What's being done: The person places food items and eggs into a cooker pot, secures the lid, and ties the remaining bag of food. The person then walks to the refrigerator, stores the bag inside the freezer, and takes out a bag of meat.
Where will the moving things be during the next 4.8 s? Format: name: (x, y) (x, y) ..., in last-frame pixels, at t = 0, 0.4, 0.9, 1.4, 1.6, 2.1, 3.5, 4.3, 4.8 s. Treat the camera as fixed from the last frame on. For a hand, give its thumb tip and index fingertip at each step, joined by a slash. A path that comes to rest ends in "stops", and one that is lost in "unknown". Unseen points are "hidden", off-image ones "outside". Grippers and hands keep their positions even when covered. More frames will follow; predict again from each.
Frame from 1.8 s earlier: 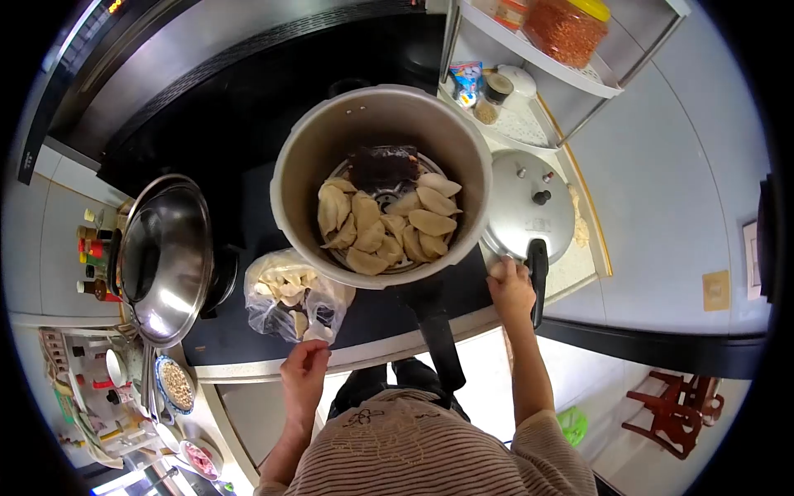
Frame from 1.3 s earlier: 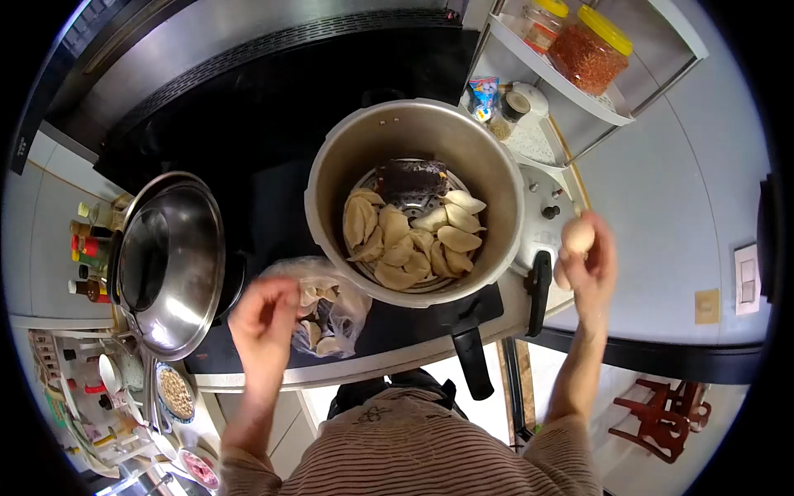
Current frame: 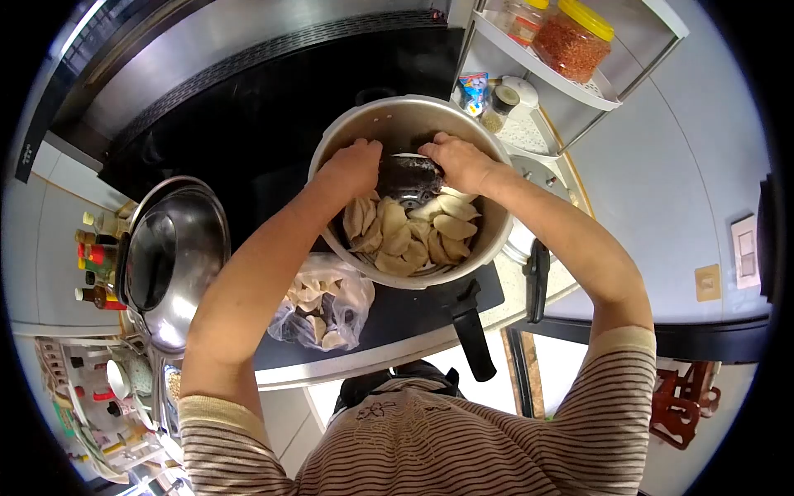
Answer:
metal pressure cooker lid with black handle: (541, 198) (541, 198) (541, 198) (541, 211) (534, 211) (528, 213) (415, 192) (410, 175) (416, 175)
left hand: (365, 174)/(373, 154) (365, 163)/(380, 142) (299, 276)/(297, 259) (310, 329)/(309, 322) (316, 271)/(323, 262) (361, 206)/(361, 193) (451, 380)/(446, 348) (478, 344)/(472, 329) (478, 345)/(472, 327)
right hand: (444, 175)/(419, 151) (451, 179)/(423, 156) (448, 167)/(431, 143) (538, 289)/(552, 285) (528, 295)/(544, 291) (539, 294)/(545, 284) (518, 311)/(526, 289) (538, 279)/(540, 253) (526, 285)/(535, 263)

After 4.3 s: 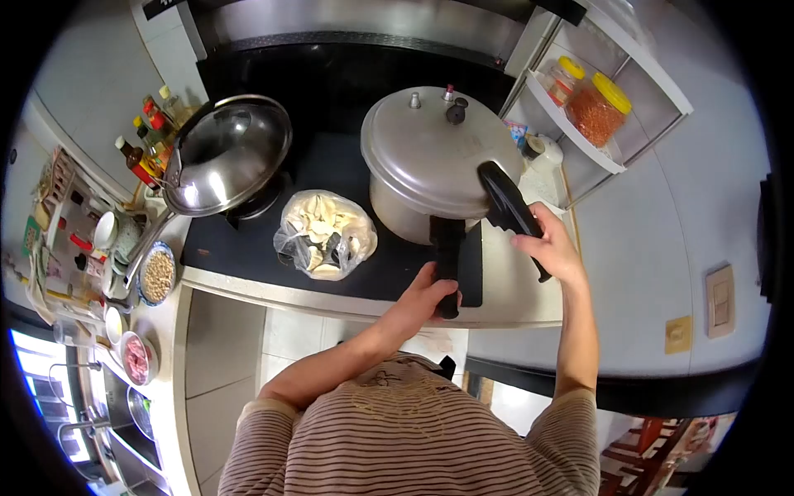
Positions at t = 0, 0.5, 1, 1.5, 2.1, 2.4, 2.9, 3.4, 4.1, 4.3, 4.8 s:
small clear plastic bag of dumplings: (325, 234) (325, 234) (325, 234) (325, 234) (324, 234) (334, 229) (299, 226) (309, 330) (310, 466) outside outside
left hand: (454, 281)/(452, 273) (453, 281)/(452, 272) (454, 279)/(451, 274) (441, 258)/(451, 264) (306, 252)/(296, 241) (295, 248)/(294, 238) (241, 201)/(251, 200) (275, 318)/(267, 287) (285, 473)/(294, 464) outside unknown
right hand: (515, 240)/(521, 224) (505, 245)/(516, 234) (502, 247)/(513, 232) (446, 269)/(467, 242) (347, 315)/(358, 275) (326, 264)/(334, 245) (288, 187)/(286, 188) (311, 331)/(313, 333) (297, 473)/(279, 458) outside unknown

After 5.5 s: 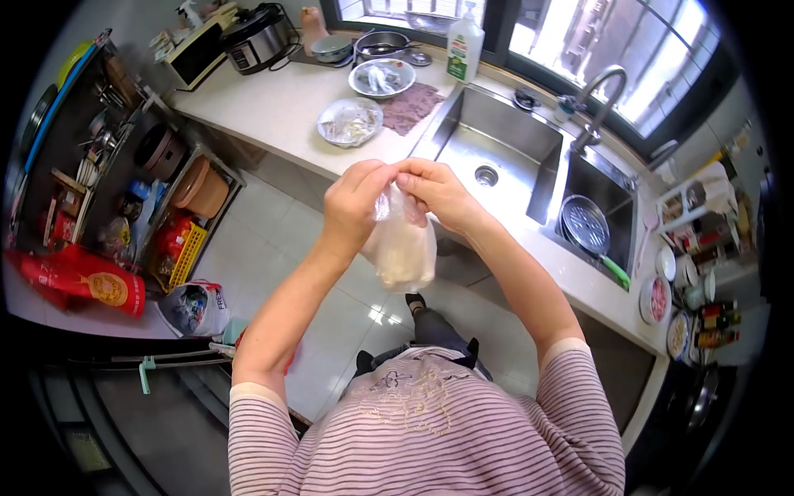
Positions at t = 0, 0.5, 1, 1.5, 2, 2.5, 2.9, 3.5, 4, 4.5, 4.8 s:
small clear plastic bag of dumplings: (401, 246) (393, 157) (401, 150) (400, 145) (400, 149) (397, 154) (391, 159) (317, 314) outside outside outside
left hand: (388, 187)/(392, 172) (358, 158)/(356, 161) (367, 145)/(373, 152) (399, 151)/(401, 148) (401, 156)/(400, 150) (389, 154)/(388, 146) (379, 185)/(370, 171) (295, 327)/(305, 307) outside outside outside
right hand: (398, 178)/(387, 184) (439, 146)/(435, 150) (423, 132)/(421, 140) (404, 147)/(397, 134) (409, 144)/(403, 143) (400, 149)/(396, 148) (402, 137)/(403, 123) (299, 279)/(290, 261) (278, 485)/(280, 480) outside outside

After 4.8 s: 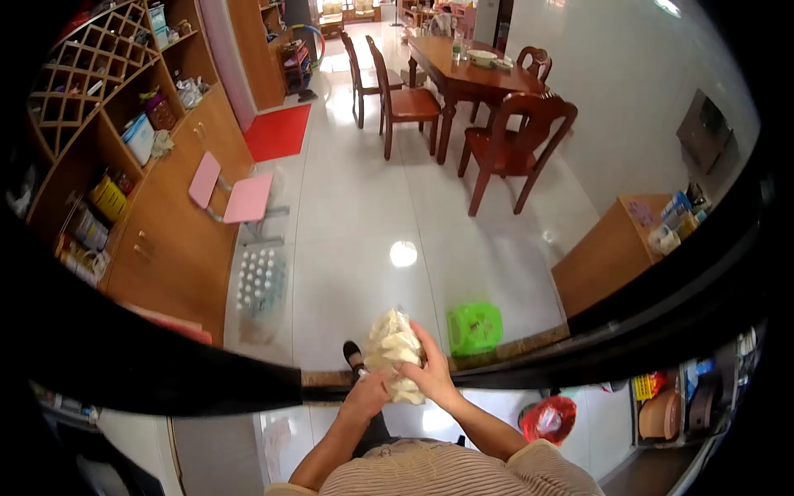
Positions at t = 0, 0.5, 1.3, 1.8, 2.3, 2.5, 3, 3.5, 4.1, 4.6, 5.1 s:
small clear plastic bag of dumplings: (393, 353) (328, 174) (291, 86) (311, 45) (307, 39) (307, 36) (325, 29) (334, 23) (345, 16) (342, 13) (340, 10)
steel freezer door with storage bins: hidden hidden hidden hidden hidden hidden (314, 17) (314, 17) (314, 17) (314, 17) (296, 14)
left hand: (389, 368)/(398, 356) (308, 157)/(329, 150) (287, 80)/(295, 79) (310, 38)/(304, 43) (298, 35)/(303, 38) (300, 30)/(303, 33) (323, 23)/(322, 26) (328, 20)/(333, 21) (344, 13)/(344, 16) (341, 10)/(339, 13) (321, 13)/(319, 12)
right hand: (401, 364)/(414, 322) (357, 142)/(366, 130) (323, 57)/(323, 57) (313, 42)/(314, 41) (310, 33)/(311, 33) (310, 31)/(310, 31) (329, 22)/(329, 26) (338, 15)/(338, 18) (345, 13)/(348, 10) (344, 11)/(345, 10) (340, 7)/(341, 6)

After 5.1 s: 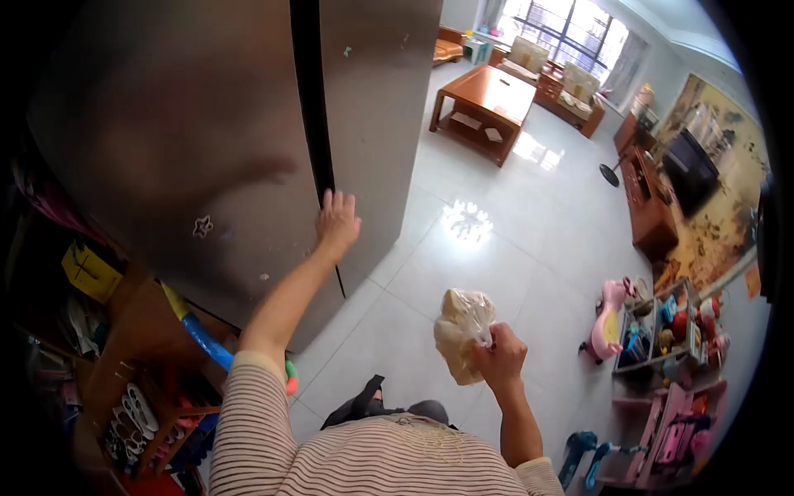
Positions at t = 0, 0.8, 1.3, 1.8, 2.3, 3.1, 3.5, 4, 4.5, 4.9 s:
small clear plastic bag of dumplings: (465, 334) (429, 223) (373, 203) (227, 81) (181, 35) (200, 36) stops
steel freezer door with storage bins: (205, 161) (200, 171) (92, 337) (75, 331) (64, 235) stops
large knotted clear bag of frozen dumplings: hidden hidden (161, 19) (161, 19) (161, 19) (159, 14) (154, 21) (160, 2) outside (189, 21)
left hand: (356, 216)/(350, 195) (384, 236)/(370, 229) (333, 414)/(322, 417) (297, 441)/(292, 443) (342, 359)/(339, 367) (338, 353)/(335, 359) (327, 336)/(324, 342) (324, 312)/(316, 317) (228, 130)/(212, 131) (154, 83)/(124, 102)
right hand: (476, 339)/(489, 337) (442, 211)/(440, 200) (385, 181)/(382, 171) (245, 54)/(246, 58) (180, 30)/(188, 20) (144, 37)/(149, 26) (136, 74)/(118, 55) (141, 47)/(142, 26) (157, 39)/(170, 16) (196, 58)/(204, 38)

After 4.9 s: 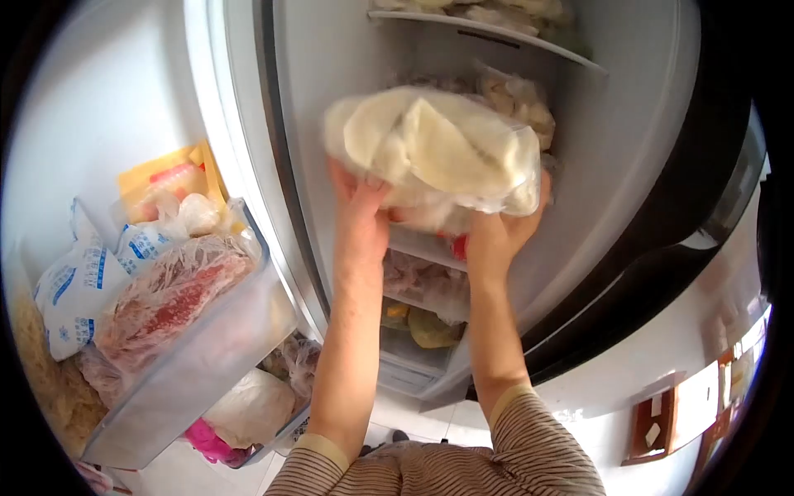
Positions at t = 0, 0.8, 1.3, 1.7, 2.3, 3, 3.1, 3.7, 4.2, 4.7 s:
large knotted clear bag of frozen dumplings: (434, 151) (409, 317) (416, 333) (429, 275) (448, 71) (441, 75) (442, 83) (433, 73) (427, 67) (427, 67)
left hand: (374, 166)/(351, 133) (372, 294)/(372, 284) (388, 317)/(387, 300) (373, 252)/(398, 235) (452, 78)/(426, 58) (484, 123)/(474, 82) (489, 129)/(489, 92) (440, 269)/(439, 261) (465, 250)/(460, 244) (462, 243)/(458, 236)
right hand: (471, 183)/(511, 153) (459, 305)/(436, 293) (448, 324)/(450, 298) (462, 349)/(501, 273) (473, 83)/(506, 62) (446, 331)/(444, 325) (446, 343)/(446, 338) (431, 384)/(428, 376) (441, 414)/(443, 405) (440, 413)/(442, 405)

